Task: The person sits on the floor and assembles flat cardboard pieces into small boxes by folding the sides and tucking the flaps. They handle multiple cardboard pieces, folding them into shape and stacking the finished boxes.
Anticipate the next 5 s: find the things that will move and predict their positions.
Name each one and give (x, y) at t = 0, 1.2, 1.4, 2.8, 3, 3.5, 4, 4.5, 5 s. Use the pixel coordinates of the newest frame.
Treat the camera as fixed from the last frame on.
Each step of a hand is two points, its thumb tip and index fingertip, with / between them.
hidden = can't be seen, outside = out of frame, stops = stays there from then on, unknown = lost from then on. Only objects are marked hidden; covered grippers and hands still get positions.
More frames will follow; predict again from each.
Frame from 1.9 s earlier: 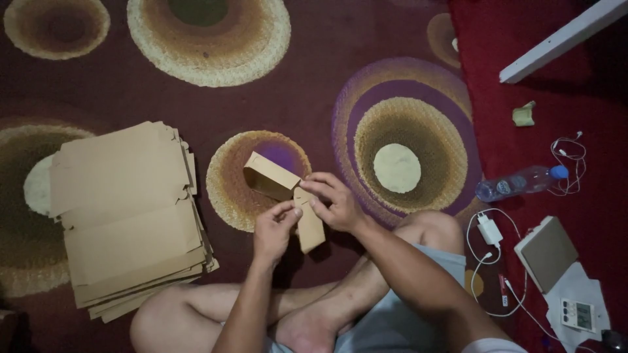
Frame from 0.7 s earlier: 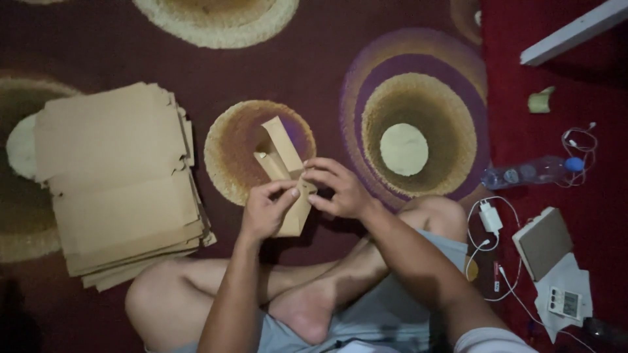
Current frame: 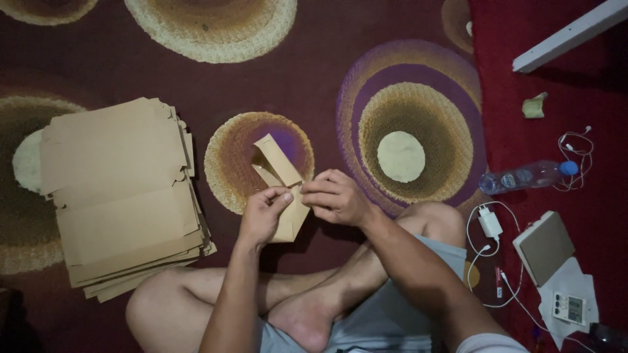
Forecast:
folded brown cardboard box: (284, 184) (282, 184) (281, 185) (283, 187) (279, 185) (279, 173) (277, 167) (278, 165) (271, 159)
left hand: (289, 195)/(293, 191) (297, 194)/(297, 195) (299, 197)/(299, 195) (304, 202)/(305, 188) (292, 208)/(281, 185) (261, 192)/(222, 173) (265, 195)/(234, 171) (285, 199)/(248, 167) (288, 194)/(246, 158)
right hand: (307, 201)/(302, 202) (302, 210)/(302, 208) (300, 210)/(298, 207) (326, 176)/(324, 153) (323, 179)/(316, 158) (329, 170)/(329, 147) (318, 171)/(320, 142) (304, 188)/(303, 154) (302, 192)/(298, 161)

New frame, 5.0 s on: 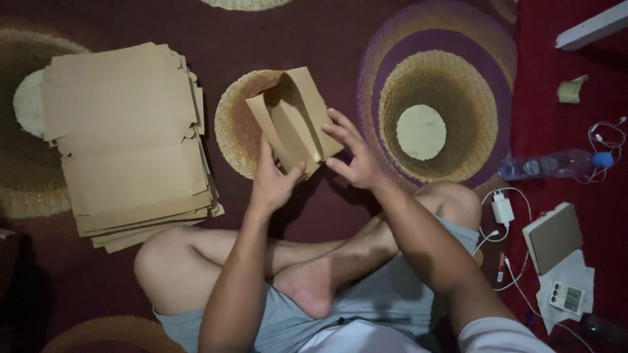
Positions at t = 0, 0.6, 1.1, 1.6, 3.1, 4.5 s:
folded brown cardboard box: (293, 123) (284, 127) (293, 127) (295, 134) (296, 137) (283, 141)
left hand: (309, 162)/(266, 120) (303, 156)/(257, 124) (310, 167)/(270, 127) (313, 174)/(275, 137) (316, 173)/(281, 140) (315, 174)/(279, 131)
right hand: (323, 162)/(322, 127) (323, 172)/(312, 148) (322, 170)/(309, 152) (321, 172)/(308, 153) (319, 173)/(307, 153) (302, 176)/(296, 137)

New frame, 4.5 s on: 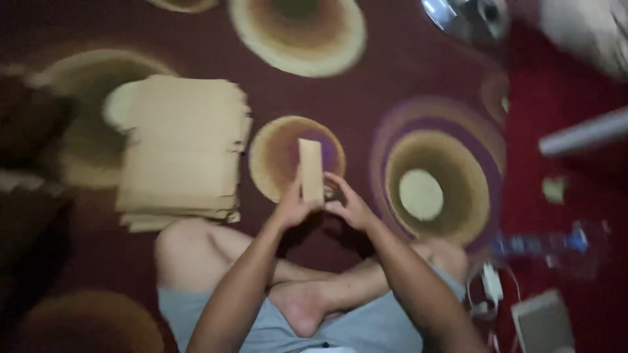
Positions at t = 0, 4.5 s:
left hand: (334, 205)/(310, 166) (198, 267)/(182, 244)
right hand: (322, 206)/(323, 173) (385, 351)/(396, 334)

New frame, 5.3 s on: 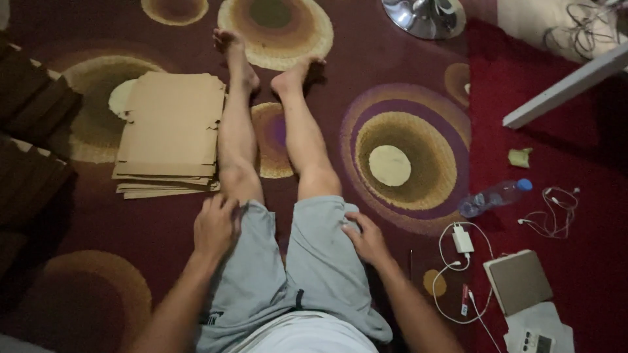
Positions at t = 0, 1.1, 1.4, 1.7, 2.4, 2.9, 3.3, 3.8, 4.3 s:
flat brown cardboard sheet: (172, 125) (172, 125) (172, 125) (187, 123) (199, 129) (200, 128) (203, 127) (196, 123) (256, 125)
left hand: (240, 213)/(236, 206) (193, 161)/(163, 160) (183, 153)/(148, 151) (168, 169)/(140, 175) (162, 177)/(153, 180) (173, 177)/(154, 180) (171, 169)/(161, 175) (166, 149)/(137, 140) (230, 129)/(209, 151)
right hand: (343, 227)/(345, 213) (344, 162)/(347, 160) (339, 155)/(340, 157) (378, 219)/(384, 209) (362, 246)/(362, 242) (383, 234)/(382, 227) (385, 233)/(382, 226) (384, 232)/(381, 226) (379, 231)/(378, 227)

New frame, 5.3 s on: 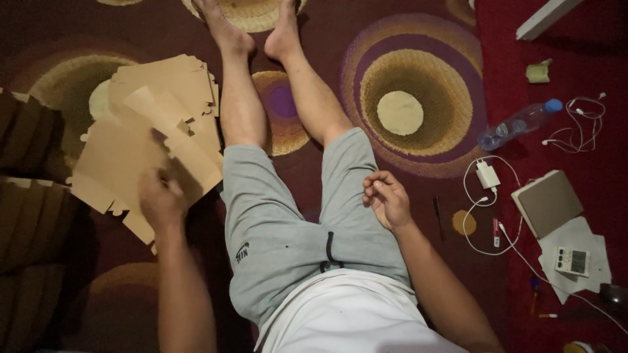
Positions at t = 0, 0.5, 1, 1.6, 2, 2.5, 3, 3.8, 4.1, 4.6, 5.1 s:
flat brown cardboard sheet: (172, 132) (297, 144) (358, 160) (346, 148) (366, 129) (355, 146) (354, 147) (349, 148) (353, 154) (356, 147) (349, 146)
left hand: (171, 179)/(168, 177) (344, 228)/(348, 223) (361, 232)/(358, 225) (354, 222)/(355, 218) (330, 196)/(320, 187) (312, 189)/(308, 170) (308, 188)/(317, 183) (305, 190)/(308, 183) (292, 189)/(272, 176) (360, 232)/(358, 212) (357, 227)/(354, 214)
right hand: (375, 183)/(371, 177) (399, 168)/(361, 163) (400, 160)/(366, 176) (357, 191)/(360, 166) (383, 173)/(387, 164) (379, 175)/(380, 162) (378, 176)/(379, 162) (379, 176)/(378, 163) (379, 176)/(380, 163) (363, 186)/(376, 163) (357, 191)/(372, 158)

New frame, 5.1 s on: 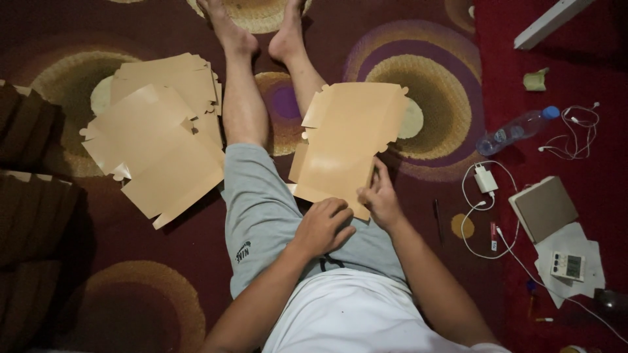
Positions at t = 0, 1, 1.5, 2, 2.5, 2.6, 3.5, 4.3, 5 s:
flat brown cardboard sheet: (348, 147) (336, 145) (331, 118) (286, 225) (263, 155) (264, 155) (268, 150) stops
left hand: (355, 227)/(352, 214) (365, 217)/(362, 212) (337, 202)/(335, 195) (332, 187)/(327, 187) (311, 202)/(308, 197) (310, 201)/(308, 196) (311, 199)/(310, 192) (319, 194)/(317, 190) (320, 198)/(319, 188)
right hand: (356, 192)/(372, 159) (365, 180)/(363, 164) (347, 197)/(350, 193) (357, 195)/(362, 175) (319, 194)/(319, 181) (320, 194)/(319, 182) (321, 194)/(317, 183) (323, 193)/(320, 184) (322, 195)/(322, 181)

